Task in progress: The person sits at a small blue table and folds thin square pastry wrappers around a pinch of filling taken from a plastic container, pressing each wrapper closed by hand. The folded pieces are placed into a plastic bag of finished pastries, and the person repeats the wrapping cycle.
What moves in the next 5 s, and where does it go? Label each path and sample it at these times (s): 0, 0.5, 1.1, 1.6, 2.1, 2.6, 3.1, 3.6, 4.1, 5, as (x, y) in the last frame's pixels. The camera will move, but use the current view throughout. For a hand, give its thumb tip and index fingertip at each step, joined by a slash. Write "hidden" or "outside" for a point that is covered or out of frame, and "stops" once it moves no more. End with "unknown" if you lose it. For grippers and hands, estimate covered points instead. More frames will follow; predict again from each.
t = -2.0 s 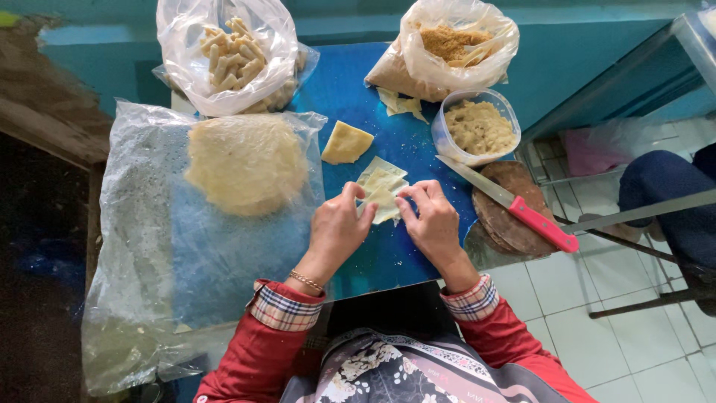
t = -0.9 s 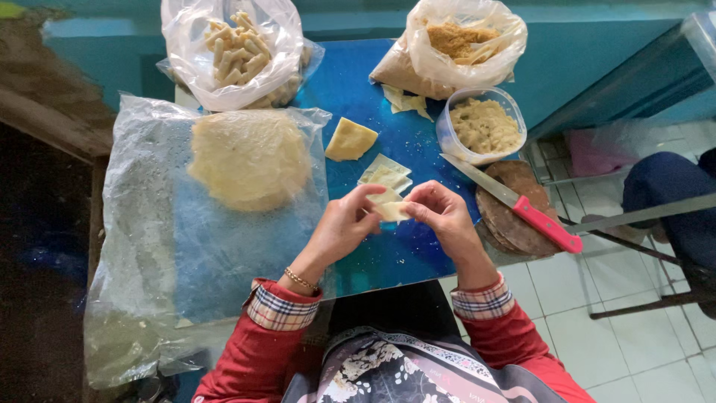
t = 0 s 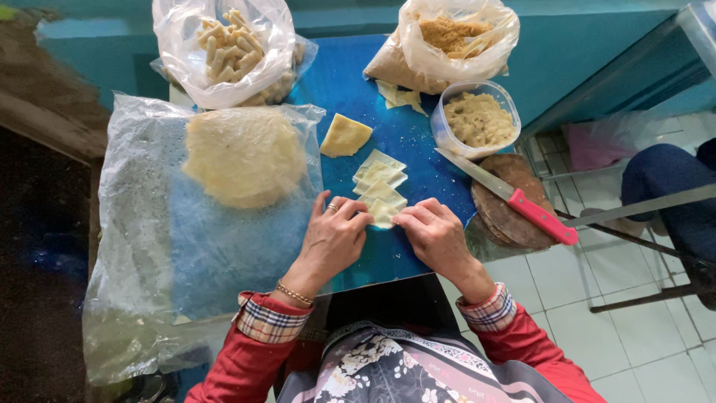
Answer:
small plastic spoon: (479, 39) (479, 39) (479, 39) (479, 39) (479, 39) (479, 39) (479, 39) (479, 39) (445, 44) (413, 187)
left hand: (363, 228)/(368, 224) (367, 230)/(371, 218) (366, 228)/(369, 218) (366, 232)/(371, 217) (365, 233)/(369, 221) (365, 235)/(370, 219) (364, 233)/(369, 220) (365, 233)/(371, 219) (366, 230)/(374, 213) (359, 222)/(366, 209)
right hand: (405, 228)/(396, 220) (451, 169)/(463, 138) (466, 162)/(472, 148) (406, 204)/(369, 192) (408, 153)/(373, 139) (412, 206)/(373, 195) (429, 151)/(433, 114) (478, 77)/(493, 53) (440, 41)/(443, 42) (437, 174)/(428, 176)

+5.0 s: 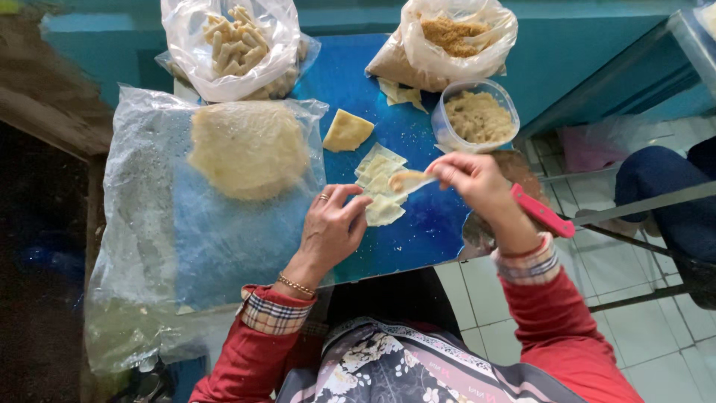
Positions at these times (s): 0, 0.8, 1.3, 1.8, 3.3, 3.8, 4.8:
small plastic spoon: (414, 181) (399, 201) (443, 137) (463, 47) (470, 40) stops
thin square pastry wrapper: (384, 210) (384, 210) (384, 210) (384, 210) (384, 213) (379, 206) (386, 228)
left hand: (361, 215)/(368, 202) (372, 230)/(382, 215) (370, 226)/(374, 209) (370, 228)/(377, 211) (378, 227)/(375, 218) (375, 216)/(371, 212) (382, 235)/(376, 234)
right hand: (437, 169)/(429, 171) (418, 200)/(413, 194) (473, 131)/(465, 134) (475, 25)/(474, 26) (393, 225)/(394, 206) (386, 223)/(380, 213) (395, 246)/(390, 235)

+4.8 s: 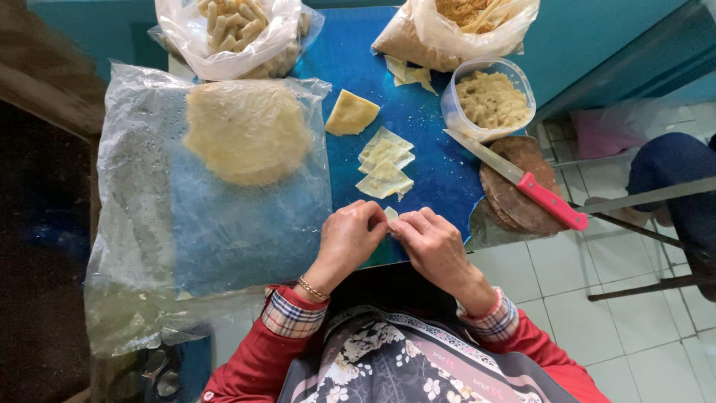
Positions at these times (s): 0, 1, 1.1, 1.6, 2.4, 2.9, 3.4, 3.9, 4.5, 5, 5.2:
small plastic spoon: (488, 13) (488, 13) (488, 13) (488, 13) (488, 13) (488, 13) (473, 15) (461, 16) (464, 74) (401, 172) (401, 173)
left hand: (385, 223)/(379, 222) (386, 225)/(383, 223) (387, 219)/(382, 219) (382, 210)/(383, 205) (365, 212)/(368, 188) (364, 210)/(368, 187) (365, 211)/(367, 190) (365, 209)/(366, 191) (370, 199)/(374, 183) (377, 194)/(387, 180) (378, 197)/(390, 181)
right hand: (399, 235)/(393, 224) (397, 223)/(394, 218) (398, 221)/(394, 210) (392, 216)/(392, 202) (433, 99)/(421, 82) (424, 168)/(396, 151) (479, 1)/outside (470, 4)/(467, 7) (489, 72)/(485, 79) (414, 166)/(416, 165) (413, 170)/(415, 166)

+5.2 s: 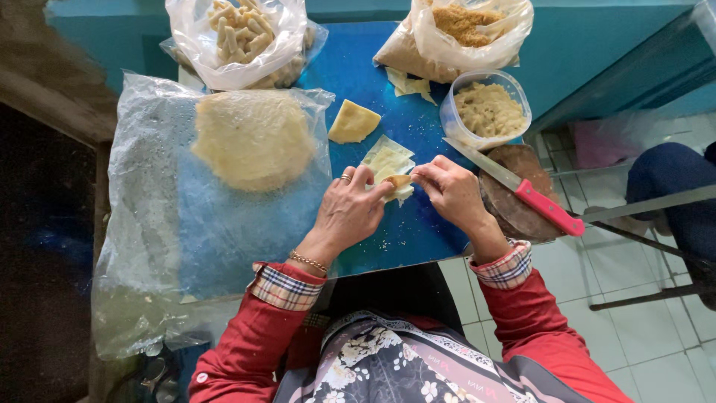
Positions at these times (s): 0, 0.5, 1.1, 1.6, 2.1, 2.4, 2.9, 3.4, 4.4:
small plastic spoon: (402, 180) (405, 173) (492, 27) stops
left hand: (380, 203)/(391, 188) (379, 198)/(383, 188) (363, 192)/(358, 191) (367, 196)/(358, 192) (377, 190)/(372, 184) (384, 205)/(384, 195) (377, 206)/(378, 203) (382, 205)/(375, 199) (385, 210)/(382, 207)
right hand: (414, 177)/(416, 173) (424, 169)/(423, 168) (499, 6)/(503, 7) (411, 188)/(420, 180) (397, 195)/(403, 187) (394, 204)/(397, 185) (391, 207)/(393, 204) (395, 212)/(391, 205) (396, 213)/(397, 203)

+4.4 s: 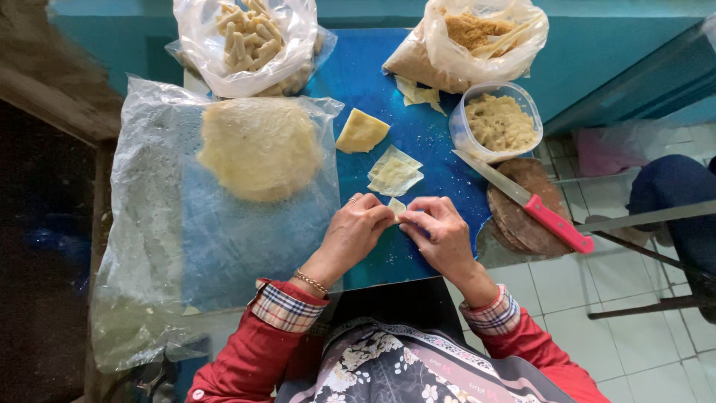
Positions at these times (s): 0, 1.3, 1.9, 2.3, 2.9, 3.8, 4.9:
small plastic spoon: (506, 39) (506, 39) (506, 39) (506, 39) (500, 37) (493, 34) (405, 174)
left hand: (392, 222)/(389, 219) (387, 231)/(389, 227) (384, 220)/(386, 217) (365, 212)/(374, 195) (368, 216)/(373, 201) (367, 217)/(377, 201) (384, 195)/(396, 181)
right hand: (403, 226)/(405, 215) (400, 222)/(404, 219) (405, 225)/(397, 211) (395, 175)/(392, 167) (487, 33)/(485, 24) (506, 11)/(509, 18) (426, 176)/(420, 168)

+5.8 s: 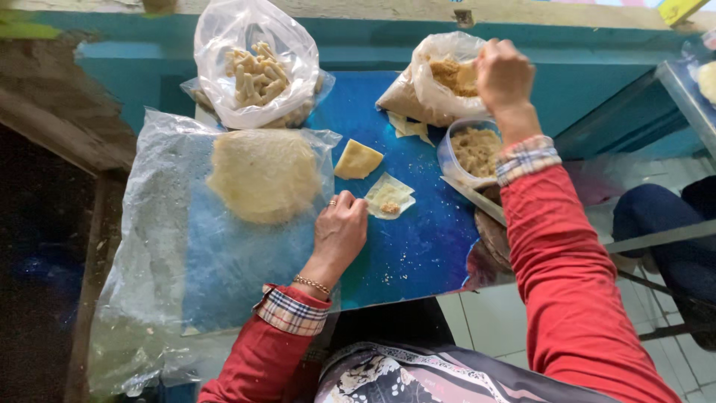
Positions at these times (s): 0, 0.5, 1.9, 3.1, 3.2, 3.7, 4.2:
thin square pastry wrapper: (388, 201) (388, 201) (389, 211) (391, 219) stops
left hand: (364, 211)/(362, 210) (371, 208)/(364, 208) (380, 222)/(384, 219) (387, 228)/(385, 228) (387, 225)/(384, 225) (390, 228)/(386, 227) (395, 231)/(387, 228)
right hand: (470, 56)/(479, 54) (416, 193)/(418, 193) (392, 225)/(396, 220) (396, 228)/(398, 223) (394, 232)/(397, 225) (395, 227)/(400, 223) (402, 229)/(403, 223)

